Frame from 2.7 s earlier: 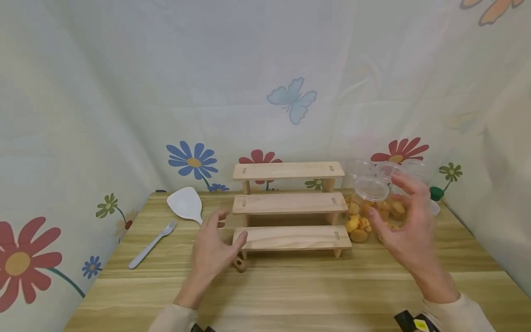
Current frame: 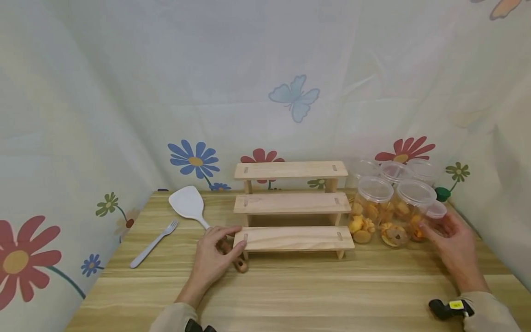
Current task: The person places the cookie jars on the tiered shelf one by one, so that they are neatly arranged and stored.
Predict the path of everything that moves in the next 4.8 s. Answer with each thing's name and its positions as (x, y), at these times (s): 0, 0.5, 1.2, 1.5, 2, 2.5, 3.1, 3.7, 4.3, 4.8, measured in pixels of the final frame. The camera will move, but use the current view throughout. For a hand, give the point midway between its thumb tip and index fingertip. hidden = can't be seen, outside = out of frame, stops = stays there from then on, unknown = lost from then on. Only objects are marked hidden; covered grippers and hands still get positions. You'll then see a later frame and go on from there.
small clear jar of orange cookies: (427, 221) (440, 212) (473, 187) (460, 167) (382, 146) (318, 140) (270, 146) (254, 154) stops
right hand: (413, 215) (429, 207) (455, 180) (443, 162) (369, 140) (309, 134) (263, 141) (247, 148) (256, 144) (288, 145)

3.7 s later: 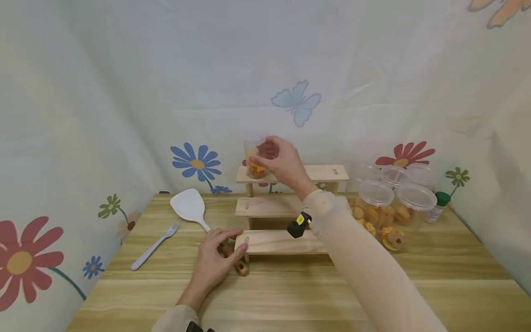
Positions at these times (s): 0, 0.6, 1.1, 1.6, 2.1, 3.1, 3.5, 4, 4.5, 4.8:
tall clear jar of chocolate chip cookies: (405, 218) (405, 218) (405, 218) (405, 218) (405, 218) (408, 219) (407, 219) (408, 218) (417, 212) (435, 198)
right hand: (249, 151) (258, 147) (290, 149) (349, 161) (406, 172) (399, 208) (395, 213) (392, 220) (402, 211) (413, 198)

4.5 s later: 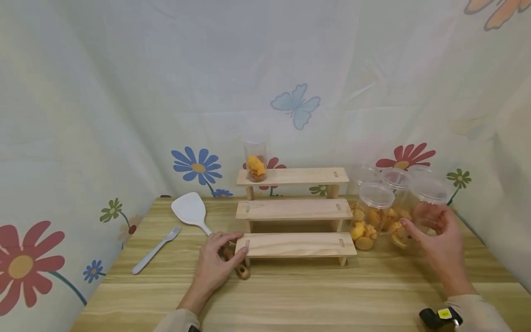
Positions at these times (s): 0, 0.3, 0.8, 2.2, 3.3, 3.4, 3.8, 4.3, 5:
tall clear jar of chocolate chip cookies: (416, 213) (431, 200) (444, 159) (296, 144) (289, 147) stops
right hand: (403, 213) (414, 199) (422, 157) (287, 141) (282, 154) (282, 154) (287, 150) (314, 146) (372, 171)

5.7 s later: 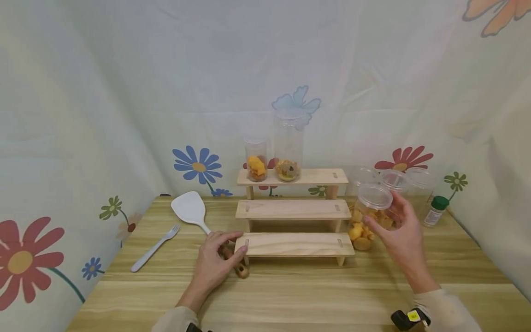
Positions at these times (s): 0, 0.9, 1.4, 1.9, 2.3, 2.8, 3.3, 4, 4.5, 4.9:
tall clear jar of yellow and round cookies: (368, 217) (370, 216) (370, 215) (373, 210) (378, 200) (369, 174) (337, 144) (327, 145) stops
right hand: (370, 203) (357, 221) (356, 223) (360, 217) (364, 208) (354, 182) (324, 153) (319, 155) (328, 154) (346, 162)

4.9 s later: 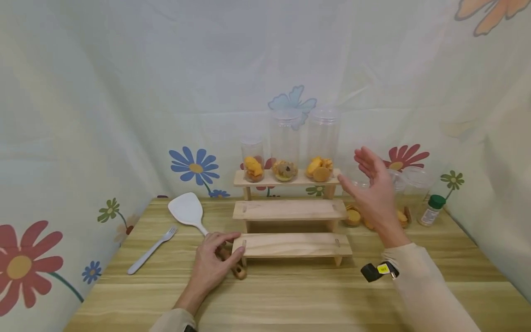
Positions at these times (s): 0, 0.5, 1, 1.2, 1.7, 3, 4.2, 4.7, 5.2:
tall clear jar of golden brown cookies: (408, 197) (408, 197) (408, 197) (408, 197) (408, 197) (409, 196) (448, 168) (431, 160) (352, 164)
right hand: (342, 162) (377, 170) (419, 167) (427, 172) (417, 183) (402, 196) (437, 172) (416, 162) (343, 166)

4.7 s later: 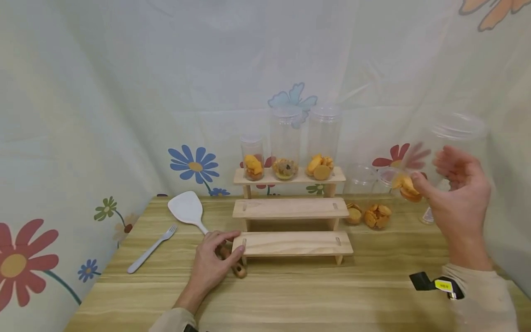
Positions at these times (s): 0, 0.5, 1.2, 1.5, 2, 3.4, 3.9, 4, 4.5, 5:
tall clear jar of golden brown cookies: (434, 160) (353, 164) (262, 175) (253, 183) stops
right hand: (418, 161) (344, 165) (259, 178) (247, 181) (245, 185) (273, 183) (311, 178) (320, 176) (382, 160) (396, 165)

